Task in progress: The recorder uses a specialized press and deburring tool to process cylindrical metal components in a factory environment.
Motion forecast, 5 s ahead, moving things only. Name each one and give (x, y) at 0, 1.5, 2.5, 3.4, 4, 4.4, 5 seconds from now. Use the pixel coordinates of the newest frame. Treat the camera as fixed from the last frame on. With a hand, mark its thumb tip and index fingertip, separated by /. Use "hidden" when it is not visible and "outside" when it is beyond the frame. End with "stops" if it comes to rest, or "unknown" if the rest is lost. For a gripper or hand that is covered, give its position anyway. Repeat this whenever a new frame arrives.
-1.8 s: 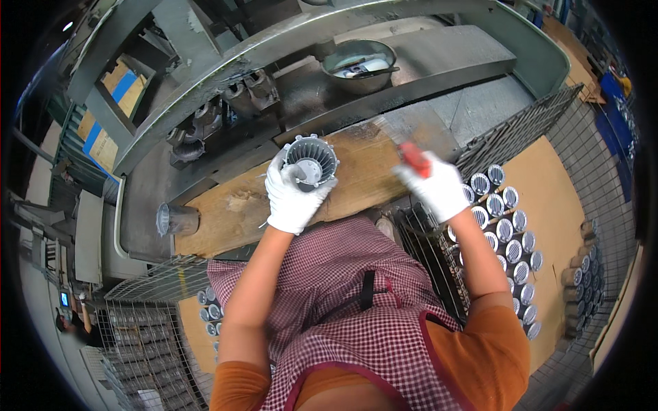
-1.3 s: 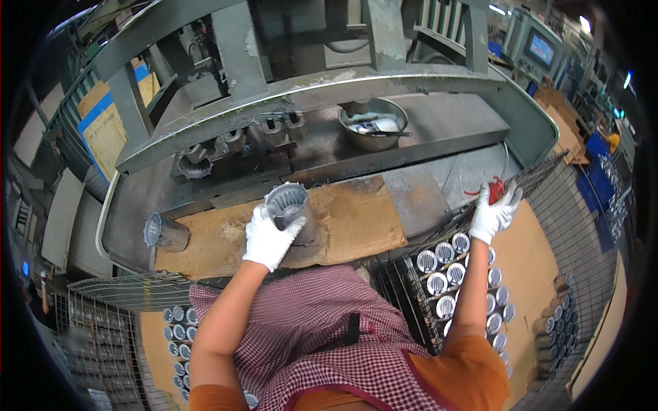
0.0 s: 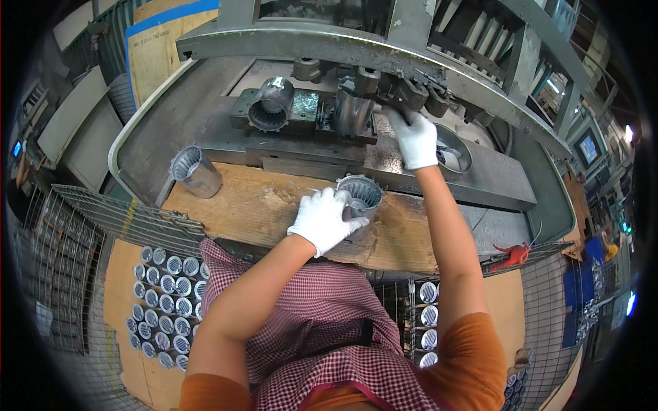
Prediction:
finned metal cylinder: hidden (384, 225) (450, 278) (473, 383) (476, 346) hidden hidden
finned metal cylinder: (195, 172) (195, 172) (195, 172) (195, 172) (195, 172) (195, 172) (252, 182)
small dark-handled brush: (389, 103) (455, 165) stops
right hand: (392, 114)/(398, 111) (464, 196)/(486, 185) (492, 288)/(462, 261) (477, 375)/(485, 385) (488, 344)/(493, 345) (498, 253)/(500, 247) (496, 231)/(496, 230)

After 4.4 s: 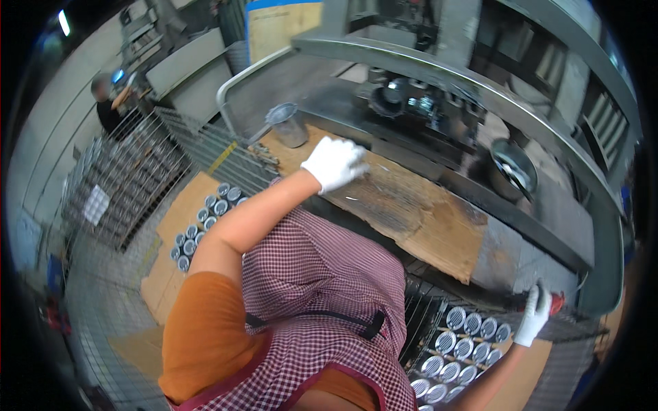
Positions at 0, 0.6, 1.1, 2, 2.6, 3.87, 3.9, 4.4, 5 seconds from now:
finned metal cylinder: (288, 125) (329, 141) (358, 166) (358, 166) (358, 166) (358, 166) (358, 166) (358, 166) (358, 175)
finned metal cylinder: hidden hidden (188, 277) (229, 301) (218, 309) (302, 131) (303, 132) (281, 130) (282, 126)
left hand: (365, 169)/(359, 153) (349, 149)/(341, 145) (258, 193)/(261, 193) (238, 309)/(225, 294) (224, 310)/(205, 309) (312, 126)/(296, 117) (310, 124)/(293, 119) (302, 111)/(292, 107) (379, 169)/(375, 153)
right hand: (534, 292)/(539, 287) (541, 271)/(543, 272) (552, 268)/(553, 272) (555, 267)/(554, 275) (549, 257)/(547, 265) (536, 270)/(534, 273) (536, 271)/(533, 273) (535, 270)/(533, 277) (527, 269)/(524, 279)

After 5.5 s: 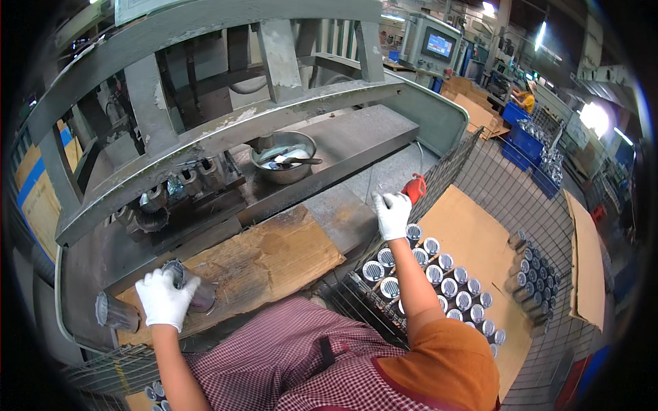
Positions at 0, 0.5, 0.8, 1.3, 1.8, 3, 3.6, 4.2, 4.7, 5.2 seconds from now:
finned metal cylinder: hidden hidden hidden hidden hidden (204, 169) (207, 167) (237, 261) (243, 263) (243, 263)
finned metal cylinder: (151, 215) (151, 215) (151, 215) (151, 215) (151, 215) (151, 215) (151, 215) (129, 217) (170, 190) (180, 186)
finned metal cylinder: (189, 288) (180, 283) (183, 281) (185, 284) (188, 283) (185, 284) (177, 278) (181, 283) stops
left hand: (192, 284)/(174, 280) (186, 280)/(171, 274) (175, 270)/(156, 255) (193, 281)/(180, 260) (195, 282)/(183, 263) (206, 276)/(188, 260) (205, 273)/(188, 258) (151, 216)/(141, 224) (179, 202)/(171, 200) (176, 224)/(162, 233)
right hand: (375, 194)/(381, 206) (370, 196)/(376, 206) (370, 195)/(378, 208) (370, 196)/(376, 206) (371, 197)/(377, 208) (375, 193)/(380, 186) (199, 163)/(213, 156) (231, 277)/(238, 263) (210, 223)/(226, 214) (192, 207)/(205, 200)

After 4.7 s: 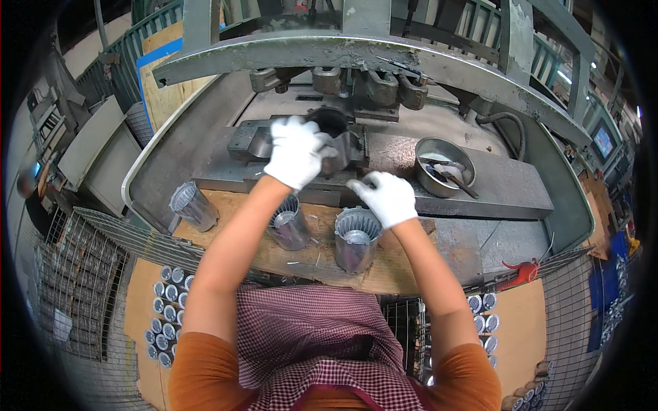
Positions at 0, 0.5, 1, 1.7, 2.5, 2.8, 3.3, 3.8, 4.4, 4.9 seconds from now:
red air blow gun: (525, 272) (525, 272) (525, 272) (525, 272) (520, 274) (442, 299) (430, 286) (419, 293) (404, 293) (415, 293)
finned metal cylinder: (356, 239) (356, 239) (356, 239) (356, 239) (382, 234) (404, 252) (397, 254) (389, 255) (383, 255) (373, 252)
finned metal cylinder: (329, 136) (345, 144) stops
finned metal cylinder: (288, 222) (288, 222) (270, 219) (257, 143) stops
left hand: (330, 150)/(322, 144) (316, 169)/(294, 167) (262, 199)/(265, 198) (282, 147)/(268, 145) (393, 258)/(386, 215) (414, 275)/(422, 251) (402, 279)/(403, 256) (388, 277)/(391, 257) (385, 273)/(383, 258) (372, 277)/(369, 252)
right hand: (349, 187)/(367, 187) (335, 160)/(349, 160) (412, 192)/(420, 193) (499, 248)/(496, 252) (499, 267)/(509, 260) (420, 301)/(430, 290) (404, 296)/(416, 290) (401, 301)/(418, 297) (389, 303)/(406, 298) (403, 300)/(416, 300)

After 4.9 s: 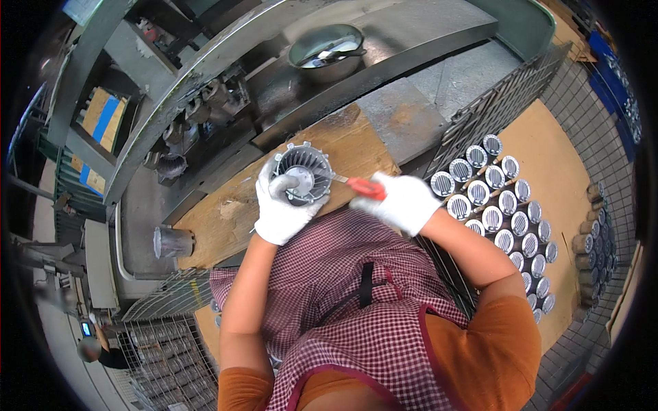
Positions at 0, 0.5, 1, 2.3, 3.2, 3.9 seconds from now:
red air blow gun: (366, 188) (497, 88) (491, 93) stops
finned metal cylinder: (302, 175) (277, 174) (281, 177) (280, 176) (263, 201) (380, 220)
small dark-handled brush: (344, 53) (344, 53) (344, 53) (318, 28) (337, 57) (337, 57)
left hand: (322, 197)/(294, 179) (279, 194)/(257, 168) (253, 184)/(243, 170) (276, 196)/(257, 169) (268, 246)/(245, 220) (293, 271)/(258, 192)
right hand: (359, 203)/(382, 193) (485, 87)/(506, 80) (362, 58)/(379, 34) (326, 22)/(337, 20) (373, 61)/(393, 40) (416, 199)/(385, 195)

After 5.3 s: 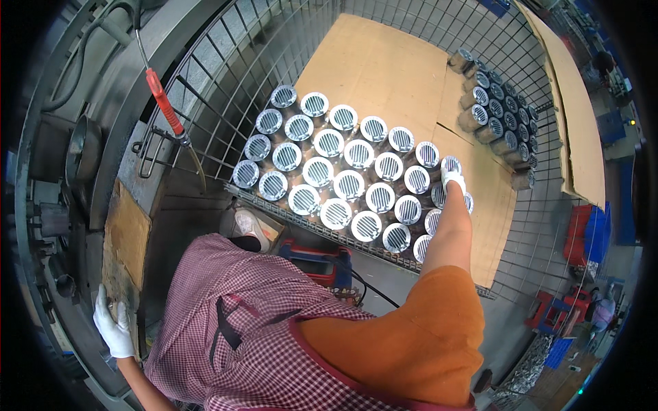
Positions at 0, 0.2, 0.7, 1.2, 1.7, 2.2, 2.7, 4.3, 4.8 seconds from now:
finned metal cylinder: (113, 363) (113, 363) (113, 363) (119, 354) (110, 333) (107, 316) stops
finned metal cylinder: hidden hidden hidden hidden outside (279, 367) (289, 360) (116, 350) (116, 363)
left hand: (117, 305)/(100, 288) (126, 307)/(106, 289) (123, 310)/(113, 302) (107, 346)/(107, 347) (108, 354)/(107, 351) (271, 362)/(279, 370) (285, 358)/(289, 377) (100, 344)/(108, 349) (123, 389)/(121, 394)
right hand: (442, 162)/(457, 166) (433, 159)/(442, 161) (242, 77)/(238, 55) (153, 88)/(166, 78) (146, 91)/(161, 76) (166, 86)/(176, 66) (190, 68)/(209, 44) (156, 104)/(181, 102) (160, 86)/(184, 64)

